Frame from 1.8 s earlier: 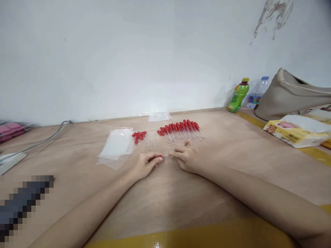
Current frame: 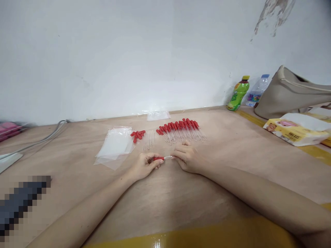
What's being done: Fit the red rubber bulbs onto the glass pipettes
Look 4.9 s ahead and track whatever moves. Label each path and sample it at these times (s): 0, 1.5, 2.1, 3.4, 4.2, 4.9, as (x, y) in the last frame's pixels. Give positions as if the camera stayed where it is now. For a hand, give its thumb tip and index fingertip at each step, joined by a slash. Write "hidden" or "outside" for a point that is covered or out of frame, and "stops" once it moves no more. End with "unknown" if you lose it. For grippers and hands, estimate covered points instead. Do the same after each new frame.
red rubber bulb: (158, 158) (158, 158) (159, 158) (157, 158) (156, 153) (165, 125)
clear glass pipette: (172, 157) (171, 157) (172, 156) (171, 156) (171, 154) (174, 132)
left hand: (163, 161)/(164, 161) (164, 161)/(164, 159) (164, 161)/(165, 158) (164, 161)/(165, 158) (162, 156)/(161, 147) (164, 163)/(169, 154)
right hand: (173, 156)/(173, 158) (172, 157)/(175, 161) (170, 155)/(174, 164) (170, 156)/(176, 164) (174, 154)/(171, 155) (175, 130)/(178, 135)

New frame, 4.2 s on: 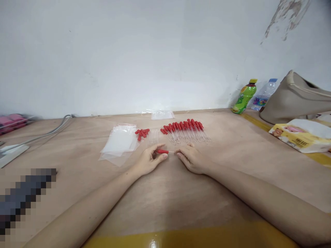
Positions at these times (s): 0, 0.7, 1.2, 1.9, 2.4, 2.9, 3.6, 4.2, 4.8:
red rubber bulb: (162, 152) (172, 124) (168, 126) (170, 126) (170, 126) (170, 126) (170, 126) (170, 126) hidden
clear glass pipette: (176, 153) (179, 131) hidden hidden hidden hidden hidden hidden hidden
red rubber bulb: (139, 138) (139, 138) (139, 138) hidden hidden (160, 152) (159, 151) (158, 150) (163, 153)
clear glass pipette: hidden hidden hidden hidden (172, 159) (177, 153) (185, 152) (179, 152) (175, 154)
left hand: (167, 155)/(166, 146) (169, 162)/(173, 153) (169, 162)/(173, 153) (145, 142)/(144, 138) (146, 143)/(146, 143) (160, 154)/(161, 150) (161, 152)/(162, 153) (160, 151)/(162, 150) (164, 154)/(168, 154)
right hand: (179, 154)/(176, 155) (180, 130)/(183, 135) (169, 132)/(173, 136) (158, 140)/(159, 142) (173, 160)/(169, 159) (176, 153)/(179, 152) (186, 150)/(187, 147) (182, 153)/(177, 152) (177, 158)/(172, 155)

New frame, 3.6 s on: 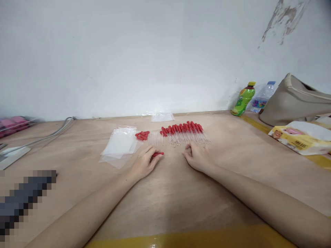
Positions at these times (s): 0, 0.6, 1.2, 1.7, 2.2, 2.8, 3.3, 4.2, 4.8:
red rubber bulb: (158, 154) (158, 152) (163, 155) (163, 156) (164, 161) (164, 158) stops
clear glass pipette: (185, 154) (178, 154) (175, 156) (175, 159) stops
left hand: (161, 155)/(162, 155) (160, 153)/(161, 152) (163, 156)/(167, 156) (166, 157)/(167, 158) (169, 163)/(170, 164) (167, 160)/(169, 157) (168, 161)/(169, 160) (167, 159)/(167, 155) (167, 162)/(168, 159)
right hand: (185, 152)/(187, 149) (181, 156)/(177, 154) (177, 160)/(172, 157) (176, 162)/(172, 160) (177, 162)/(172, 162) (176, 161)/(173, 158) (178, 160)/(176, 162) (175, 158)/(174, 159) (177, 157)/(179, 163)

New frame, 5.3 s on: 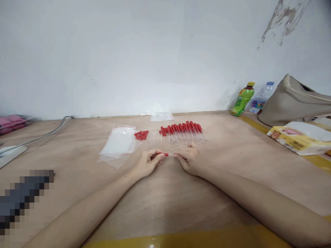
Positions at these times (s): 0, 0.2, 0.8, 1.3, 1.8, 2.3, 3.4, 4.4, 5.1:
red rubber bulb: (163, 155) (164, 158) (173, 133) (165, 128) hidden hidden hidden hidden hidden
clear glass pipette: (175, 155) (176, 158) (182, 138) (169, 135) hidden hidden hidden hidden hidden
left hand: (164, 155)/(166, 157) (166, 159)/(165, 163) (163, 159)/(163, 156) (163, 160)/(164, 159) (164, 159)/(164, 159) (164, 159)/(164, 159) (144, 130)/(143, 129) (146, 134)/(149, 131) (152, 154)/(156, 150)
right hand: (176, 155)/(174, 158) (176, 158)/(175, 159) (182, 139)/(179, 143) (169, 132)/(170, 136) (166, 137)/(171, 138) (166, 135)/(170, 138) (154, 141)/(159, 142) (159, 142)/(161, 146) (185, 159)/(185, 159)

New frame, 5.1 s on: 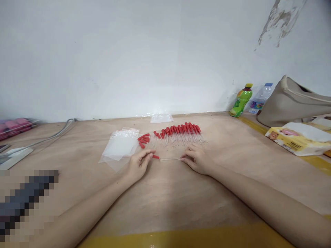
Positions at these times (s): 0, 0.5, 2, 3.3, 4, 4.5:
red rubber bulb: (155, 156) (156, 162) (157, 154) (164, 144) (162, 136) hidden
clear glass pipette: (171, 159) (167, 161) (170, 153) (172, 150) (166, 144) hidden
left hand: (152, 155)/(155, 151) (157, 161)/(160, 160) (160, 157)/(162, 153) (158, 154)/(159, 147) (154, 151)/(153, 145) (141, 145)/(141, 141)
right hand: (183, 160)/(183, 160) (172, 161)/(173, 160) (173, 155)/(172, 155) (174, 151)/(175, 157) (165, 134)/(168, 138) (145, 150)/(149, 149)

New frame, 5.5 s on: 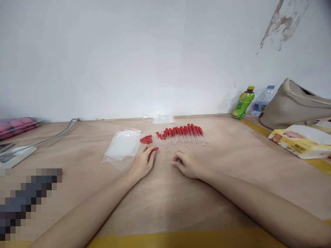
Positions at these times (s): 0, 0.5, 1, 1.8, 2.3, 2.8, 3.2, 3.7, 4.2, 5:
red rubber bulb: (155, 149) (161, 155) (162, 159) (161, 155) (161, 154) (162, 158) (162, 157) (161, 154) (163, 159) (173, 135)
clear glass pipette: (173, 163) (173, 155) (173, 159) (173, 154) (173, 153) (174, 157) (174, 157) (174, 154) (175, 158) (182, 140)
left hand: (154, 151)/(157, 147) (163, 158)/(165, 156) (165, 161)/(167, 162) (164, 158)/(166, 156) (164, 157)/(164, 155) (165, 159)/(167, 159) (165, 159)/(167, 159) (164, 157)/(165, 155) (166, 161)/(167, 159) (164, 159)/(166, 155)
right hand: (174, 162)/(175, 163) (175, 156)/(175, 157) (174, 159)/(174, 162) (176, 156)/(174, 158) (177, 154)/(171, 154) (175, 158)/(172, 160) (177, 157)/(176, 160) (179, 154)/(177, 156) (177, 157)/(176, 160) (180, 142)/(181, 147)

